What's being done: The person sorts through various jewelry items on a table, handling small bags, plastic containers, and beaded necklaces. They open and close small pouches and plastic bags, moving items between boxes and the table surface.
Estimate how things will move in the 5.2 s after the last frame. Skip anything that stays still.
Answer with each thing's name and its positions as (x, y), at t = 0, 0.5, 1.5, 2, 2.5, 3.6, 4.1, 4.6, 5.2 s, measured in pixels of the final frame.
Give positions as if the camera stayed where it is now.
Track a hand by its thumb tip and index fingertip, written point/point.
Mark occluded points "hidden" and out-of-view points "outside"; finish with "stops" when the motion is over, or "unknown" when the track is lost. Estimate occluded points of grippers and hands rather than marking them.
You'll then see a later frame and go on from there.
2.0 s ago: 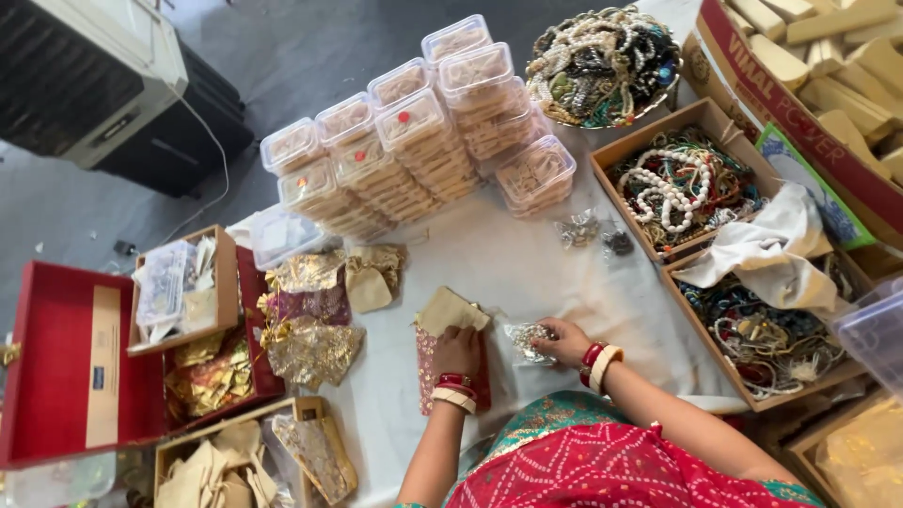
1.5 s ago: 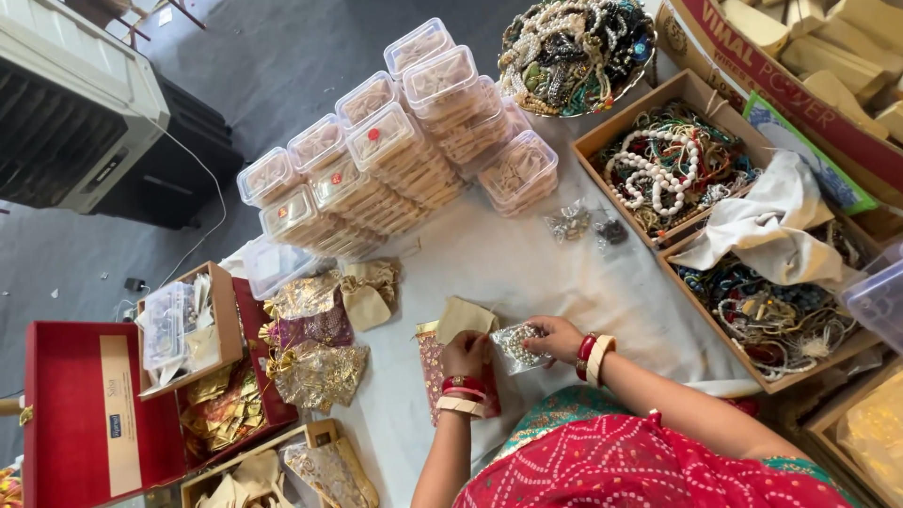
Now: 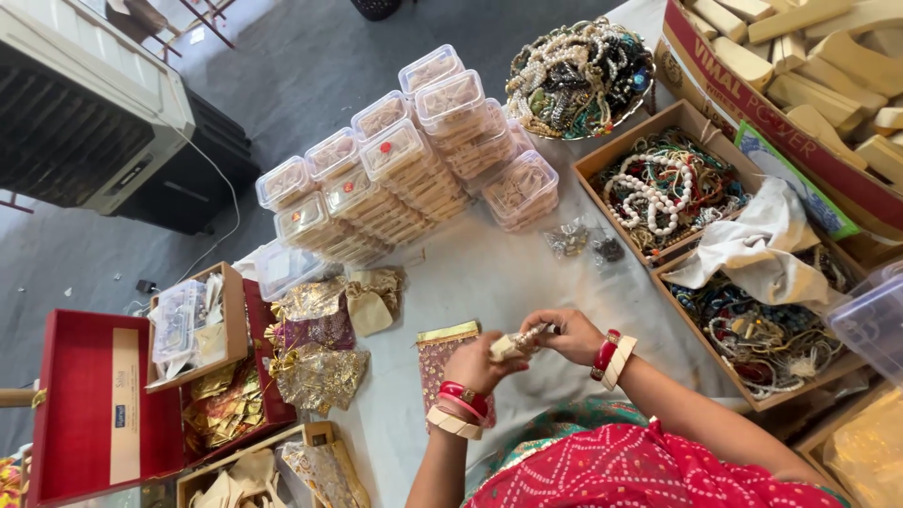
beige drawstring pouch: (505, 353) (519, 386) (527, 390) (530, 382) (528, 379) (518, 364) (515, 343) (518, 351) (507, 360)
packet of bright silver jewelry: (529, 336) (534, 351) (523, 341) (520, 345) (526, 345) (511, 357) hidden hidden hidden
left hand: (528, 367)/(500, 338) (516, 356)/(531, 372) (518, 366)/(533, 335) (537, 368)/(534, 348) (532, 368)/(535, 348) (507, 334)/(513, 336) (499, 329)/(502, 328) (511, 333)/(512, 333) (494, 337)/(503, 340)
right hand: (536, 340)/(524, 335) (544, 350)/(529, 348) (529, 345)/(528, 328) (524, 347)/(521, 336) (535, 367)/(523, 338) (515, 366)/(505, 343) (526, 358)/(510, 344) (525, 354)/(519, 352) (517, 362)/(517, 360)

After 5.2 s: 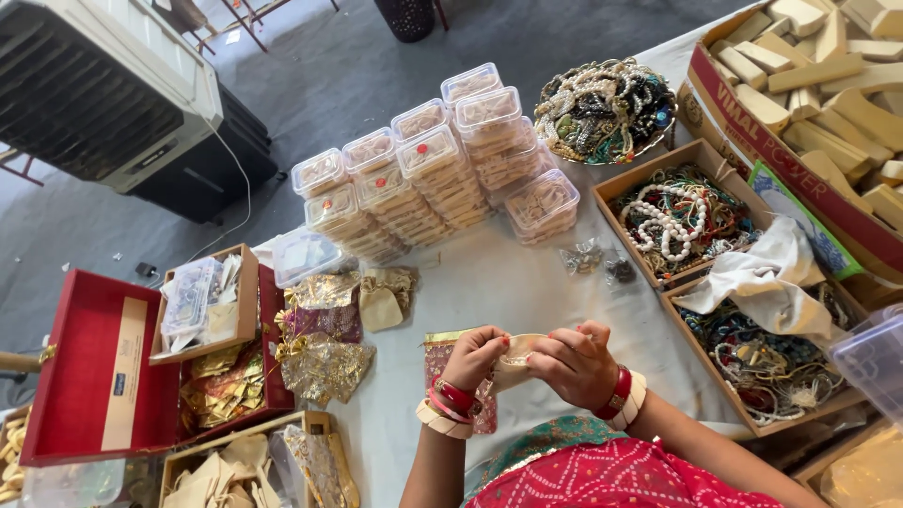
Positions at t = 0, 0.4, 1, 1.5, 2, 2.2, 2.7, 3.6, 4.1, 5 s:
beige drawstring pouch: (516, 363) (520, 366) (521, 359) (528, 374) (530, 368) (517, 361) (532, 327) (440, 319) (372, 311) (372, 311)
left hand: (503, 341)/(511, 345) (509, 344)/(516, 347) (505, 340)/(513, 345) (506, 338)/(510, 342) (530, 372)/(531, 335) (511, 342)/(513, 331) (450, 327)/(475, 334) (436, 316)/(417, 310) (374, 333)/(355, 333) outside
right hand: (530, 363)/(532, 359) (534, 359)/(539, 357) (537, 362)/(536, 358) (539, 362)/(537, 362) (540, 349)/(544, 345) (548, 330)/(554, 298) (601, 291)/(589, 297) (556, 325)/(548, 309) (559, 330)/(552, 315) (551, 328)/(546, 319)

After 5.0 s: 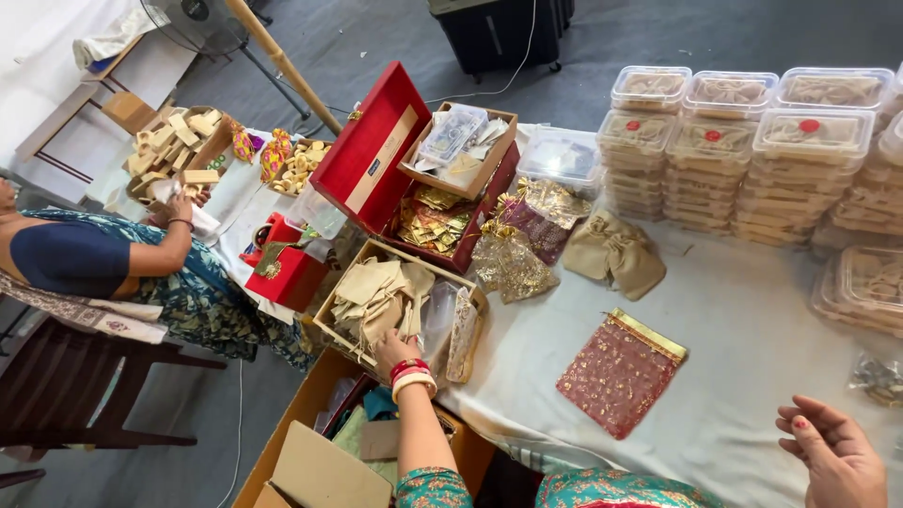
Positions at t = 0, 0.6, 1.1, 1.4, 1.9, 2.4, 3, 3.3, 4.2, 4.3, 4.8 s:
beige drawstring pouch: hidden (400, 310) (648, 346) (701, 373) (729, 381) (717, 373) (727, 381) (743, 382) (736, 385) (752, 389) (775, 383)
clear packet of gray metal jewelry: (878, 378) (878, 378) (878, 378) (878, 378) (878, 378) (878, 378) (878, 378) (891, 384) (791, 437) (774, 443) (803, 446)
left hand: (414, 337)/(396, 331) (392, 307)/(396, 313) (600, 320)/(622, 320) (656, 358)/(669, 360) (722, 399)/(730, 388) (747, 408)/(733, 398) (738, 399)/(729, 393) (761, 401)/(762, 393) (772, 403)/(773, 400) (777, 415)/(779, 413) (800, 432)/(804, 425)
right hand: (801, 419)/(799, 406) (789, 419)/(785, 403) (717, 438)/(729, 390) (721, 414)/(723, 393) (743, 425)/(764, 414) (727, 433)/(748, 407) (863, 419)/(863, 394) outside (785, 442)/(790, 433) (767, 448)/(767, 437) (794, 454)/(831, 429)

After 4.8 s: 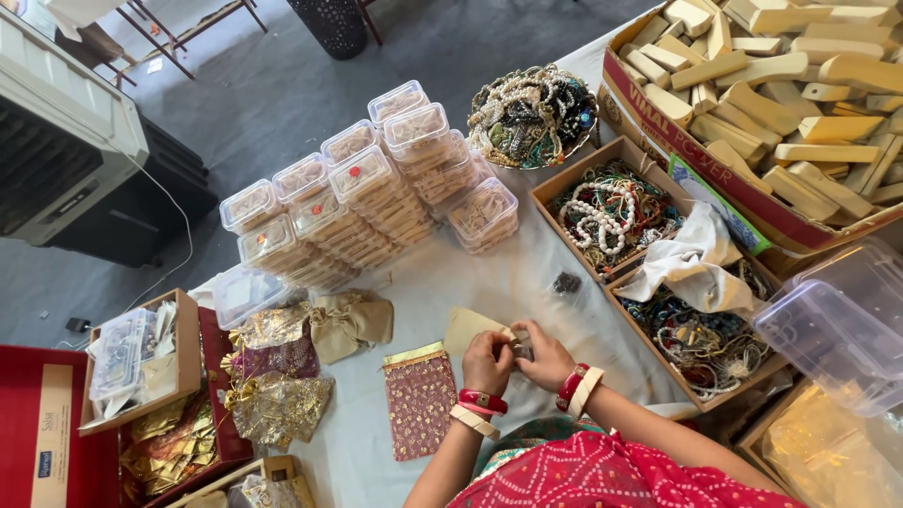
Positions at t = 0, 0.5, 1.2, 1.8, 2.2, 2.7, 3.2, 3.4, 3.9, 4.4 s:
beige drawstring pouch: (473, 332) (499, 371) (513, 389) (509, 342) (507, 337) (513, 352) (507, 349) (507, 353) (495, 353) (340, 358)
left hand: (506, 344)/(503, 339) (503, 334)/(487, 321) (503, 352)/(510, 336) (485, 341)/(472, 316) (456, 338)/(456, 326) (462, 353)/(462, 349) (428, 361)/(429, 358) (465, 383)/(457, 361) (497, 349)/(489, 341) (336, 370)/(316, 360)
right hand: (519, 357)/(517, 325) (516, 357)/(502, 298) (509, 350)/(493, 322) (525, 334)/(519, 312) (532, 320)/(526, 307) (539, 329)/(525, 318) (566, 320)/(553, 323) (550, 340)/(546, 340) (545, 346)/(540, 334) (538, 339)/(534, 327)

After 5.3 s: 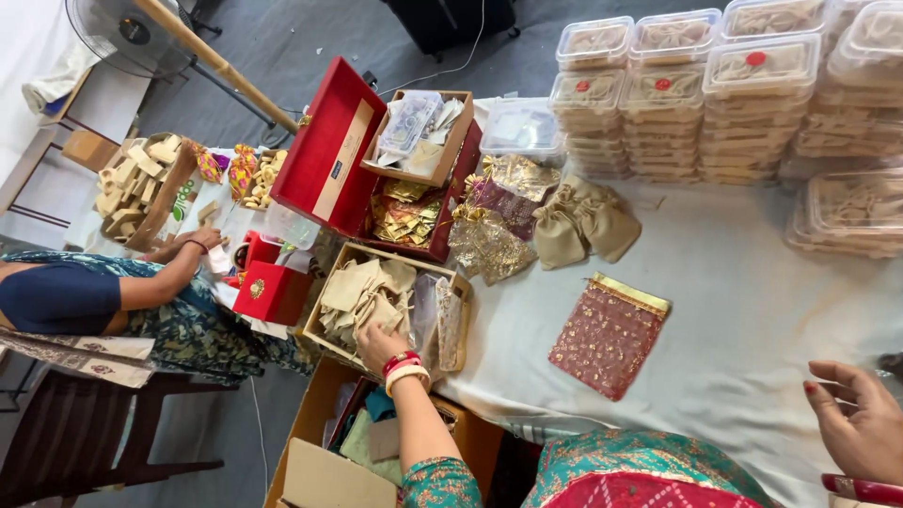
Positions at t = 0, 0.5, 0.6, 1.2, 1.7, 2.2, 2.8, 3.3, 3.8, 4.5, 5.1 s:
beige drawstring pouch: hidden (407, 312) (395, 321) (557, 262) (693, 322) (705, 331) (770, 338) (808, 352) (813, 407) (827, 361) (726, 336)
small packet of dark beads: (892, 365) (892, 365) (892, 365) outside (872, 404) (761, 383) (804, 363) hidden hidden hidden hidden
maroon and gold organza pouch: (608, 336) (608, 336) (608, 336) (608, 336) (608, 336) (608, 336) (717, 397) (697, 391) stops
left hand: (392, 330)/(380, 323) (406, 330)/(396, 322) (412, 327)/(407, 326) (554, 265)/(554, 256) (707, 354)/(703, 351) (721, 356)/(718, 356) (761, 348)/(762, 349) (775, 371)/(758, 347) (763, 357)/(777, 354) (723, 304)/(719, 298) (735, 337)/(733, 312)
right hand: (812, 383)/(821, 370) (835, 403)/(844, 390) (822, 405)/(829, 388) (898, 406)/outside (839, 400)/(858, 385) (749, 387)/(760, 374) (796, 387)/(841, 357) (827, 381)/(856, 360) (854, 391)/(883, 369) outside (848, 386)/(842, 369)

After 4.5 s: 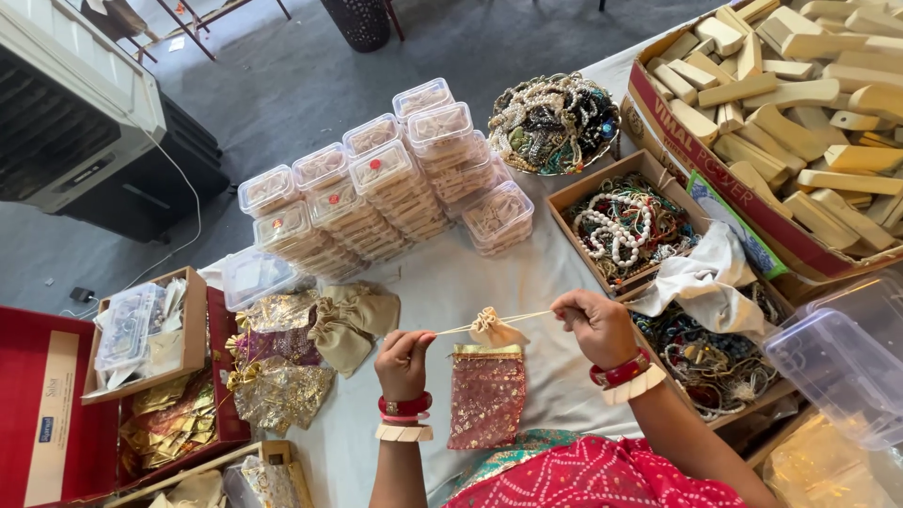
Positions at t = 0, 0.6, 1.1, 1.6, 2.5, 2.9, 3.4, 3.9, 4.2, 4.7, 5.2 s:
beige drawstring pouch: (495, 332) (461, 353) (334, 322) (330, 351) stops
maroon and gold organza pouch: (487, 398) (487, 398) (487, 398) (471, 400) (447, 392) (447, 388) (464, 355) (444, 356) (347, 380) (319, 437) (319, 437)
white and gold organza pouch: hidden outside outside outside outside outside outside outside outside (244, 507) (318, 447)
left hand: (434, 335)/(431, 333) (468, 348)/(457, 332) (348, 300)/(327, 306) (421, 378)/(411, 375) (493, 379)/(481, 383) (487, 378)/(484, 378) (484, 379)/(481, 384) (446, 385)/(439, 375) (359, 419)/(357, 413) outside (360, 439)/(344, 438)
right hand: (563, 309)/(556, 307) (527, 334)/(519, 326) (543, 318)/(537, 309) (507, 358)/(508, 342) (503, 397)/(498, 364) (496, 398)/(487, 371) (503, 373)/(501, 372) (508, 393)/(505, 385) (504, 385)/(501, 382) stops

